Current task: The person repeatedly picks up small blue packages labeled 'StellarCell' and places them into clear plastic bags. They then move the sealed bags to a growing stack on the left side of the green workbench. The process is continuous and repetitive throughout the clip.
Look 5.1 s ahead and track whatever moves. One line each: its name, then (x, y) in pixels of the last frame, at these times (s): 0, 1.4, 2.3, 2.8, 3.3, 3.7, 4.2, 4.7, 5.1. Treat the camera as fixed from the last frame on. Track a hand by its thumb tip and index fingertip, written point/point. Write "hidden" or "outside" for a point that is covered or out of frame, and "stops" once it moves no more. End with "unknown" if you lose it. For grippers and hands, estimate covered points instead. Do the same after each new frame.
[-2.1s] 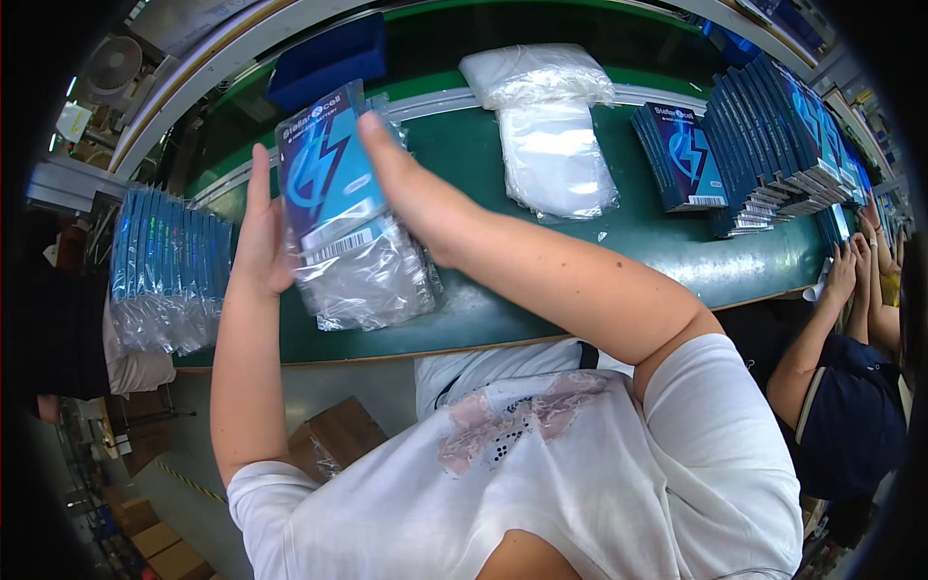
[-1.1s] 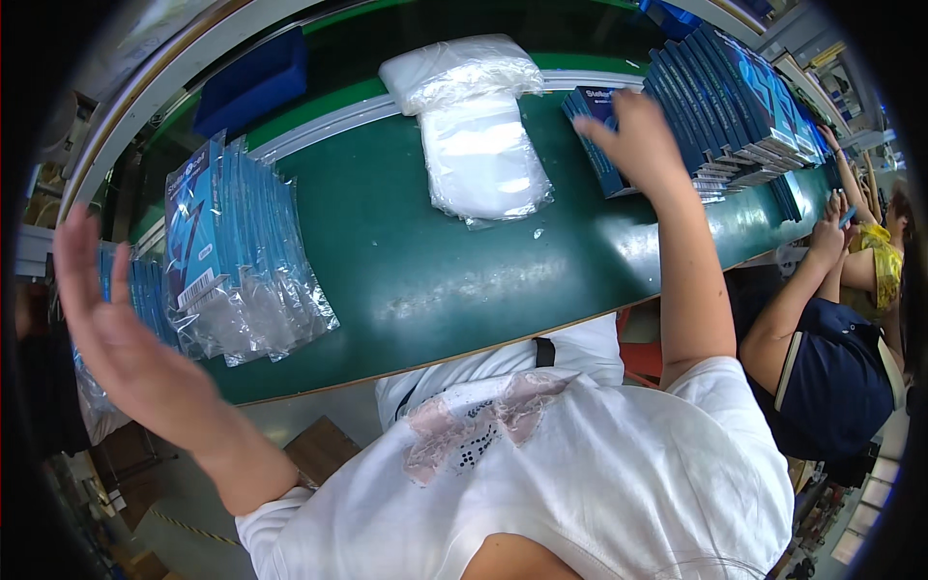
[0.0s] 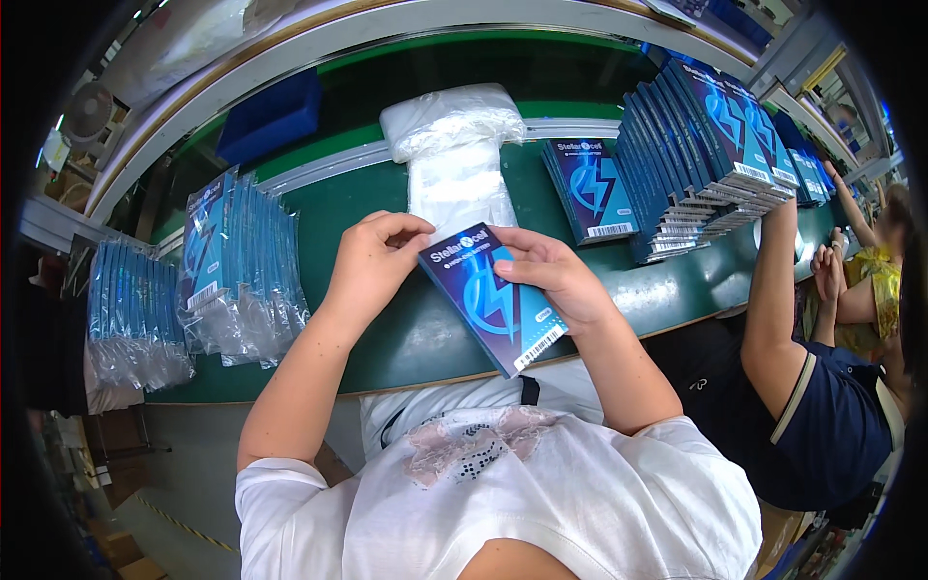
blue StellarCell package: (493, 297) (481, 167) (206, 229) (199, 240) stops
blue StellarCell package: (594, 188) (594, 188) (594, 188) (571, 183) (500, 308) (491, 299) (488, 278) (421, 267) (527, 299)
clear plastic bag: (457, 196) (498, 195) (211, 254) hidden hidden hidden hidden hidden hidden
clear plastic bag: hidden hidden (452, 213) (463, 205) (461, 199) (461, 199) (462, 209) (390, 240) (494, 313)
left hand: (419, 245)/(427, 232) (487, 332)/(523, 308) (224, 252)/(198, 212) (422, 254)/(439, 236) (429, 230)/(434, 213) (424, 233)/(431, 227) (436, 276)/(447, 227) (387, 257)/(392, 227) (431, 269)/(500, 290)
right hand: (501, 266)/(482, 236) (540, 292)/(529, 249) (534, 213)/(530, 186) (549, 210)/(570, 166) (512, 264)/(477, 245) (499, 265)/(475, 246) (502, 256)/(508, 250) (457, 344)/(464, 218) (475, 353)/(457, 341)

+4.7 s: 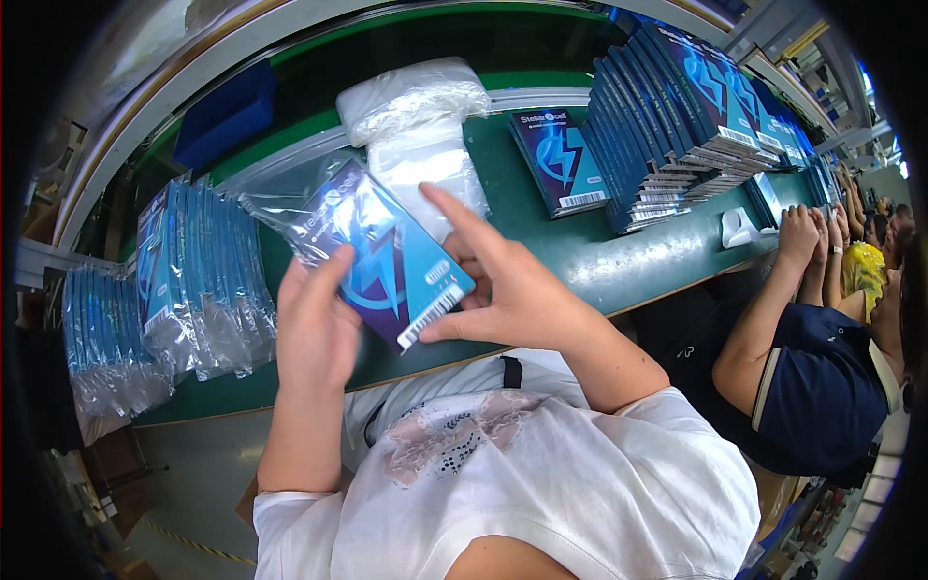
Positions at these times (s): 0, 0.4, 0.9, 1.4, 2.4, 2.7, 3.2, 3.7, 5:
blue StellarCell package: (383, 257) (496, 284) (117, 223) (127, 232) (147, 248) (147, 248) (147, 248) (147, 248) hidden
blue StellarCell package: (563, 161) (563, 161) (563, 161) (550, 157) (554, 195) (546, 234) (467, 270) (456, 238) (136, 215)
clear plastic bag: (348, 232) (464, 302) (121, 253) hidden hidden hidden hidden hidden hidden
clear plastic bag: (425, 177) (425, 177) (425, 177) (425, 177) (425, 194) (424, 192) (419, 171) (435, 185) (140, 255)
left hand: (346, 250)/(350, 217) (393, 258)/(471, 273) (138, 242)/(105, 203) (222, 220)/(185, 167) (395, 226)/(407, 211) (396, 224)/(407, 206) (389, 213)/(388, 202) (397, 211)/(394, 194) (117, 298)/(138, 180)
right hand: (430, 335)/(425, 199) (448, 346)/(426, 336) (462, 301)/(416, 269) (528, 179)/(561, 136) (562, 179)/(542, 152) (552, 187)/(501, 199) (470, 228)/(445, 211) (475, 214)/(486, 217) (441, 365)/(398, 300)

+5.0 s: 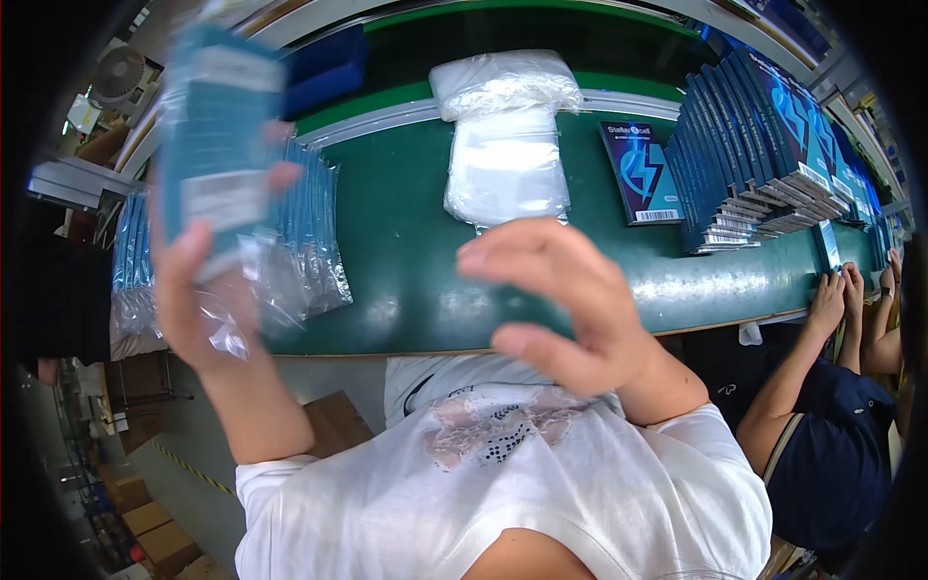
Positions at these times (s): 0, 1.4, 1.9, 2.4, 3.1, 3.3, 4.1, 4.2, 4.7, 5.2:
stack of bagged blue packages: (300, 232) (300, 232) (300, 232) (300, 232) (300, 232) (300, 232) (300, 232) (300, 232) (250, 222) (261, 224)
blue StellarCell package: (220, 145) (217, 183) (217, 183) (217, 183) (217, 183) (217, 183) hidden hidden hidden hidden
blue StellarCell package: (642, 173) (630, 230) (513, 267) (544, 229) (621, 212) (543, 306) (215, 175) (207, 182) (224, 178) (231, 175)
clear plastic bag: (506, 170) (508, 179) (508, 154) (520, 173) (618, 221) (532, 320) (198, 217) hidden hidden hidden
left hand: (189, 217)/(225, 115) (476, 204)/(494, 188) (469, 204)/(482, 184) (499, 224)/(499, 205) (536, 266)/(569, 264) (495, 236)/(556, 265) (234, 188)/(210, 150) (171, 173)/(178, 139) (206, 136)/(233, 133) (193, 178)/(242, 169)
right hand: (503, 341)/(475, 270) (607, 221)/(659, 179) (531, 229)/(504, 203) (566, 208)/(567, 212) (655, 226)/(667, 199) (555, 268)/(539, 248) (381, 273)/(363, 235) (340, 214)/(341, 190) (240, 71)/(247, 94) (301, 136)/(326, 173)

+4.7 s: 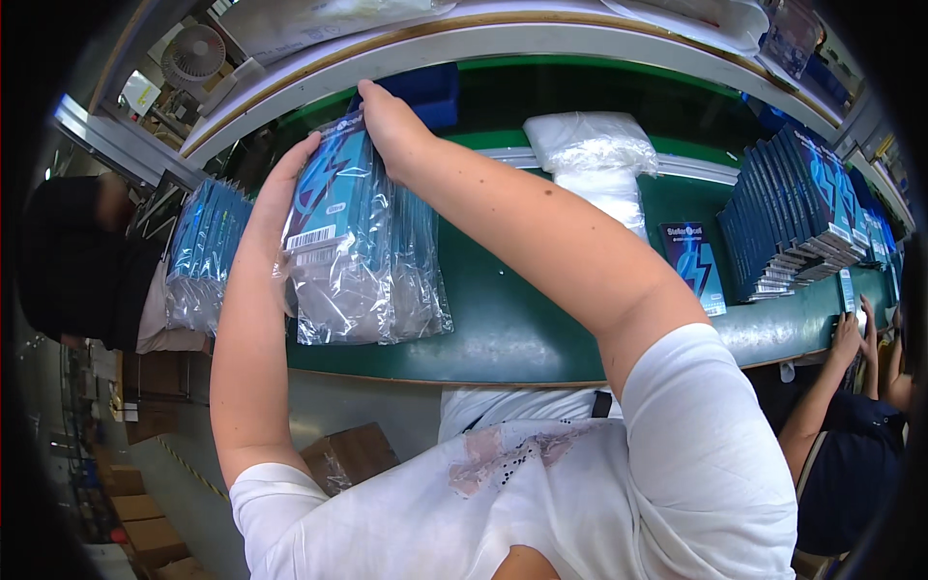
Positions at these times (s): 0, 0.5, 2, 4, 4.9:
blue StellarCell package: (695, 267) (695, 267) (695, 267) (697, 276) (635, 317)
clear plastic bag: (605, 203) (605, 203) (605, 203) (604, 226) (602, 216)
left hand: (318, 133)/(347, 139) (290, 174)/(337, 179) (260, 257)/(286, 200) (565, 257)/(584, 246) (573, 254)/(577, 248)
right hand: (361, 78)/(353, 104) (420, 158)/(421, 201) (344, 97)/(324, 129) (712, 282)/(699, 253) (646, 295)/(627, 270)

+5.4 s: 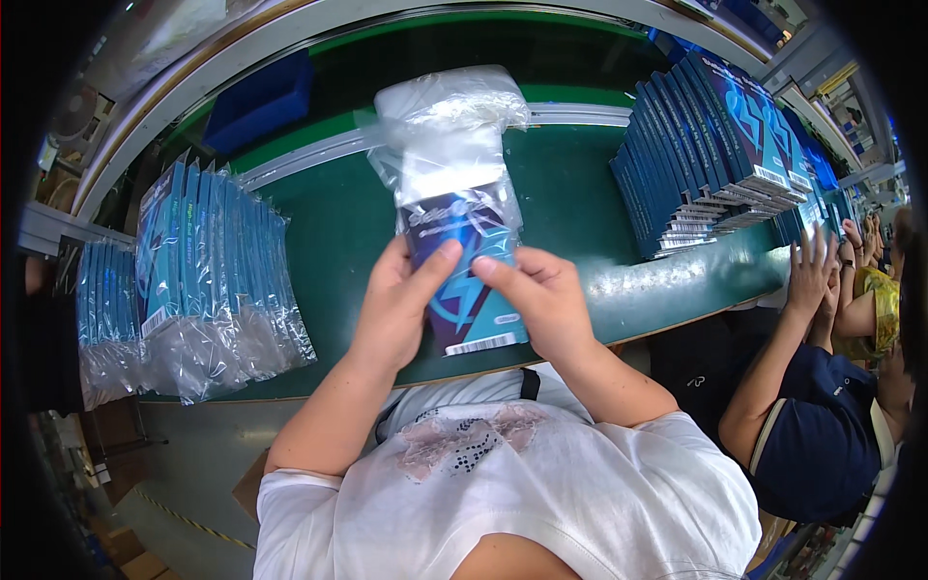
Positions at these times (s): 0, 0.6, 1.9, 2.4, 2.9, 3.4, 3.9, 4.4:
stack of bagged blue packages: (218, 278) (218, 278) (218, 278) (218, 277) (219, 277) (200, 284) (180, 288) (174, 287)
blue StellarCell package: (464, 271) (602, 286) (165, 236) (172, 236) (183, 231) (160, 246) (141, 259) (140, 251)
clear plastic bag: (450, 203) (572, 295) (168, 266) hidden hidden hidden hidden hidden
left hand: (449, 243)/(450, 225) (472, 260)/(521, 281) (56, 279)/(95, 241) (140, 184)/(174, 177) (131, 231)/(186, 224) (109, 241)/(159, 227) (100, 254)/(148, 239) (103, 237)/(150, 226)
right hand: (477, 270)/(488, 279) (559, 292)/(542, 280) (325, 245)/(325, 209) (175, 137)/(202, 172) (227, 200)/(255, 210) (186, 225)/(235, 236) (193, 218)/(218, 239) (145, 237)/(199, 206)

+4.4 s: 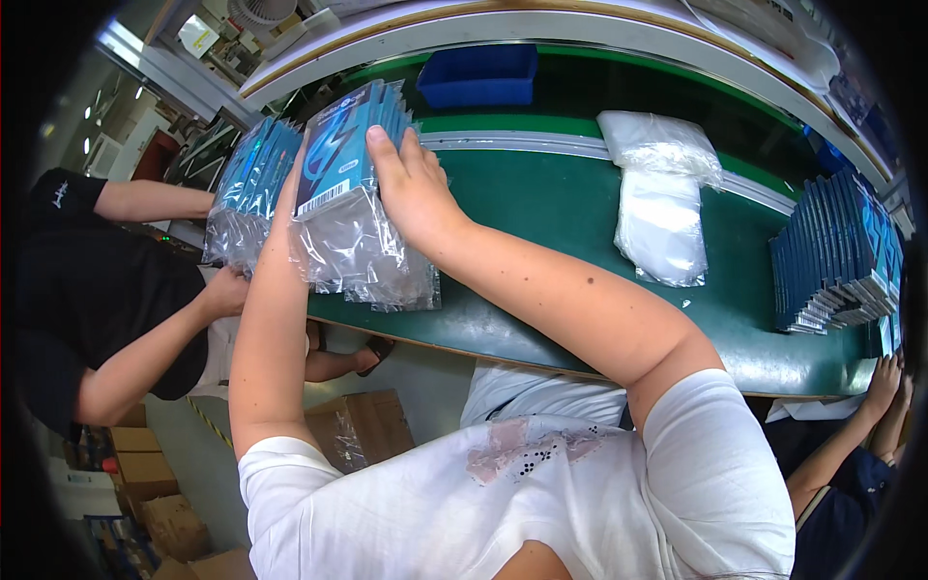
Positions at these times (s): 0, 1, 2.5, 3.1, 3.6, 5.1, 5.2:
stack of bagged blue packages: (362, 200) (420, 198) stops
left hand: (299, 117)/(345, 136) (605, 269)/(610, 237) (790, 339)/(759, 282) (795, 206)/(763, 177) (809, 227)/(780, 188) (640, 257)/(654, 241) (622, 266)/(642, 256)
right hand: (372, 134)/(416, 138) (759, 332)/(803, 341) (833, 306)/(825, 287) (860, 267)/(839, 248) (855, 274)/(837, 257) (828, 218)/(855, 195) (822, 221)/(845, 187)

